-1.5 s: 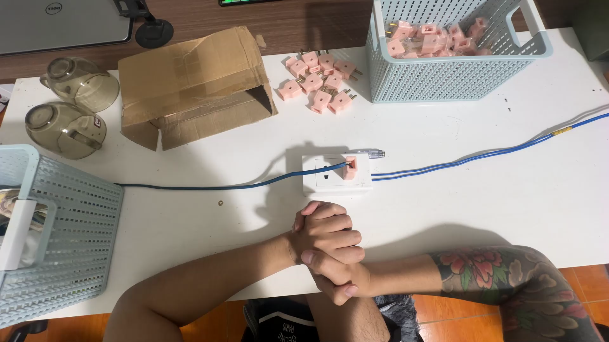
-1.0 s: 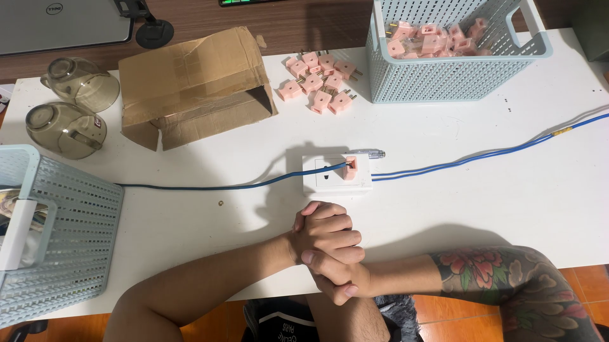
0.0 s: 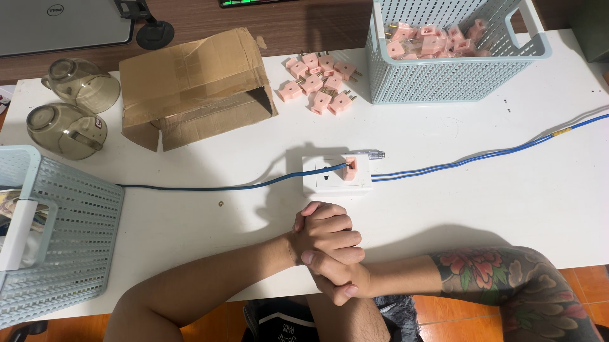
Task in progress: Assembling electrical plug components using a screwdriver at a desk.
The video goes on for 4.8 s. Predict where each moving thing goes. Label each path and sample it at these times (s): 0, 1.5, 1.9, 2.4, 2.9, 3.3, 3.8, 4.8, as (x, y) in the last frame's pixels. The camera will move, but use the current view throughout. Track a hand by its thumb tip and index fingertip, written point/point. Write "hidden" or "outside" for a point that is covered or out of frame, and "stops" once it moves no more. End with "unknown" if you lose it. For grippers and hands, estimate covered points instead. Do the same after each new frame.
right hand: (338, 278)/(325, 257) (326, 277)/(317, 261) (320, 278)/(313, 263) (318, 277)/(311, 263) (315, 277)/(309, 264) (313, 276)/(308, 265) stops

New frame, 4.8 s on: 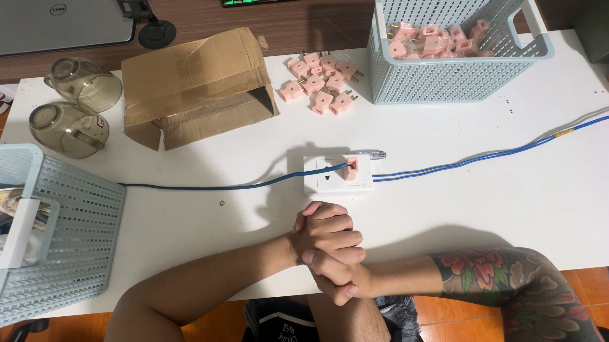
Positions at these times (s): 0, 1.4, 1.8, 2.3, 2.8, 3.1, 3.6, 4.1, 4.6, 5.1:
pink plug body: (351, 169) (351, 169) (354, 165) (354, 158) (356, 185) (335, 194) (318, 169) (318, 166) (300, 150) (308, 155)
dark blue cable: (233, 187) (233, 187) (233, 187) (229, 193) (233, 192) (220, 178) (203, 176) (202, 175) stops
white socket box: (338, 175) (338, 175) (338, 175) (338, 175) (338, 175) (338, 175) (338, 175) (338, 175) (343, 177) (357, 131)
clear-handled screwdriver: (370, 154) (370, 154) (370, 154) (370, 154) (370, 154) (370, 154) (377, 155) (362, 130) (349, 162) (368, 143)
left hand: (353, 286)/(346, 257) (338, 214)/(332, 154) (331, 197)/(327, 155) (329, 194)/(326, 160) (337, 203)/(331, 168) (313, 191)/(316, 184) (289, 175)/(305, 163) (289, 173)/(306, 160) (271, 162)/(287, 146) (281, 162)/(295, 153)
right hand: (313, 276)/(307, 269) (333, 191)/(332, 156) (340, 174)/(341, 160) (344, 166)/(344, 164) (340, 201)/(340, 172) (379, 162)/(354, 135) (374, 148)/(364, 134) (376, 136)/(374, 125) (351, 205)/(351, 148) (359, 154)/(363, 126)

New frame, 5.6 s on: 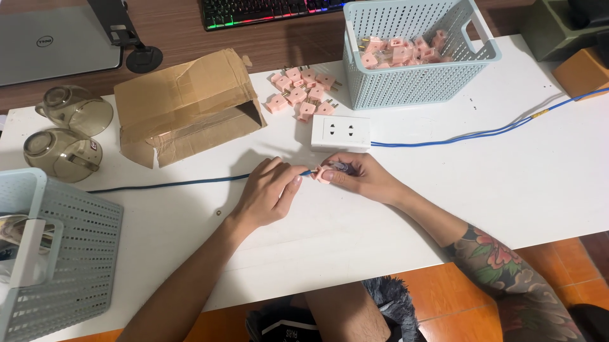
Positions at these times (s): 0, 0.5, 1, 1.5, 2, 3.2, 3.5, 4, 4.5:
clear-handled screwdriver: (335, 167) (327, 183) (330, 143) (347, 156) (333, 168) (326, 170) stops
left hand: (299, 177)/(310, 170) (312, 182)/(318, 163) (317, 188)/(315, 181) (318, 186)/(322, 168) (318, 187)/(319, 177) (315, 191)/(313, 183) stops
right hand: (321, 174)/(317, 171) (321, 181)/(320, 169) (339, 152)/(337, 138) (348, 155)/(340, 141) (335, 170)/(332, 152) (329, 161)/(316, 153) (329, 165)/(321, 153) (331, 168)/(315, 160) (323, 178)/(312, 160)

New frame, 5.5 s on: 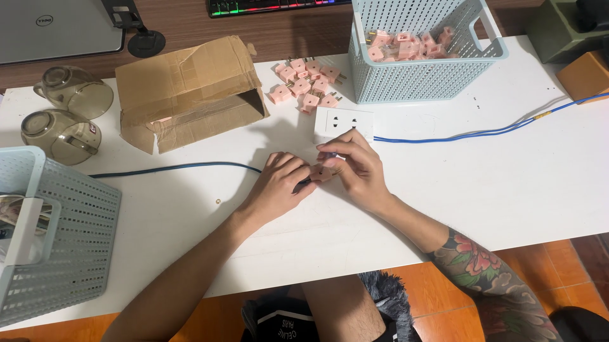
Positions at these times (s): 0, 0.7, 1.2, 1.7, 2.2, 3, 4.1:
pink plug body: (321, 174) (320, 173) (314, 171) (282, 141) (279, 139) (284, 143) (311, 177)
dark blue cable: (200, 164) (202, 164) (197, 161) (177, 155) (173, 156) (172, 158) (197, 167)
clear-handled screwdriver: (332, 157) (332, 158) (368, 122) (349, 176) (338, 188) (340, 164) (339, 176)
left hand: (316, 183)/(314, 175) (317, 184)/(313, 175) (310, 168)/(311, 161) (267, 139)/(268, 131) (263, 136)/(263, 128) (268, 138)/(270, 128) (314, 190)/(312, 159)
right hand: (329, 159)/(321, 147) (333, 153)/(329, 144) (370, 126)/(371, 107) (328, 172)/(321, 172) (319, 185)/(308, 184) (316, 158)/(311, 148) (315, 187)/(314, 168)

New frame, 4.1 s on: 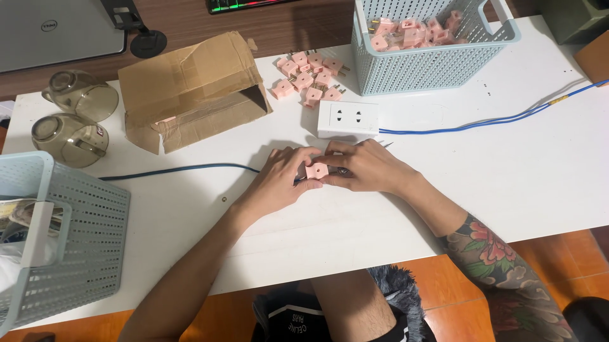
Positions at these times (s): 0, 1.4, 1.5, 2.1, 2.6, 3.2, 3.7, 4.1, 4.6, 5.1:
dark blue cable: (202, 165) (200, 167) (200, 167) (200, 167) (202, 166) (203, 167) (204, 168) (202, 168) (195, 162) (188, 160)
clear-handled screwdriver: (344, 170) (357, 155) (356, 155) (354, 160) (354, 162) (354, 151) (359, 148) (353, 160) (350, 167) (354, 164)
pink plug cover: (317, 170) (329, 150) (329, 150) (325, 156) (322, 160) (321, 154) (332, 150) (324, 151) stops
left hand: (320, 185)/(317, 154) (317, 181)/(318, 141) (317, 181)/(318, 141) (320, 175)/(319, 137) (315, 166)/(321, 157) (314, 162)/(313, 161) (306, 191)/(309, 159) (300, 182)/(307, 166) (289, 172)/(295, 159) (291, 169)/(294, 157)
right hand: (320, 182)/(319, 163) (326, 161)/(329, 144) (325, 161)/(328, 145) (318, 167)/(319, 152) (320, 165)/(319, 164) (323, 153)/(325, 147) (327, 142)/(336, 140) (324, 170)/(326, 159) (319, 177)/(320, 159) (329, 173)/(329, 163)

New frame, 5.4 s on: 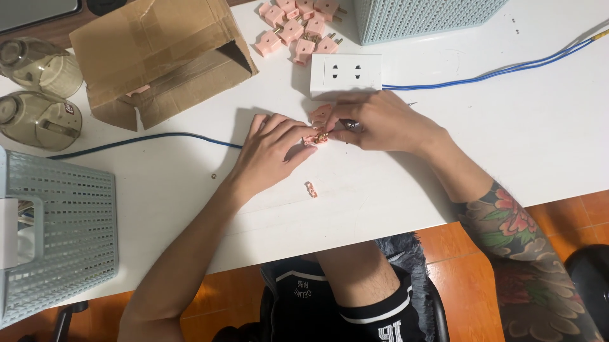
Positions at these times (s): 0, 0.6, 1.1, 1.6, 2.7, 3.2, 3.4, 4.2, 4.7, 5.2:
clear-handled screwdriver: (352, 124) (349, 125) (348, 130) (348, 127) (367, 121) (354, 122) (351, 131) (395, 109) (397, 112) (347, 132)
brass plug pin: (342, 141) (342, 141) (342, 141) (342, 141) (342, 138) (322, 134) (312, 135) (314, 143) stops
left hand: (314, 151)/(316, 133) (311, 148)/(316, 129) (311, 148)/(316, 137) (311, 148)/(320, 133) (311, 149)/(311, 135) (309, 145)/(307, 141) (312, 149)/(306, 145) (310, 150)/(307, 142) (311, 150)/(307, 143) (310, 141)/(309, 136)
right hand: (323, 138)/(324, 132) (326, 132)/(325, 129) (328, 136)/(326, 133) (322, 132)/(320, 128) (346, 133)/(340, 134) (329, 136)/(333, 128) (322, 133)/(317, 133) (328, 139)/(318, 136) (319, 141)/(317, 135) (319, 138)/(318, 133)

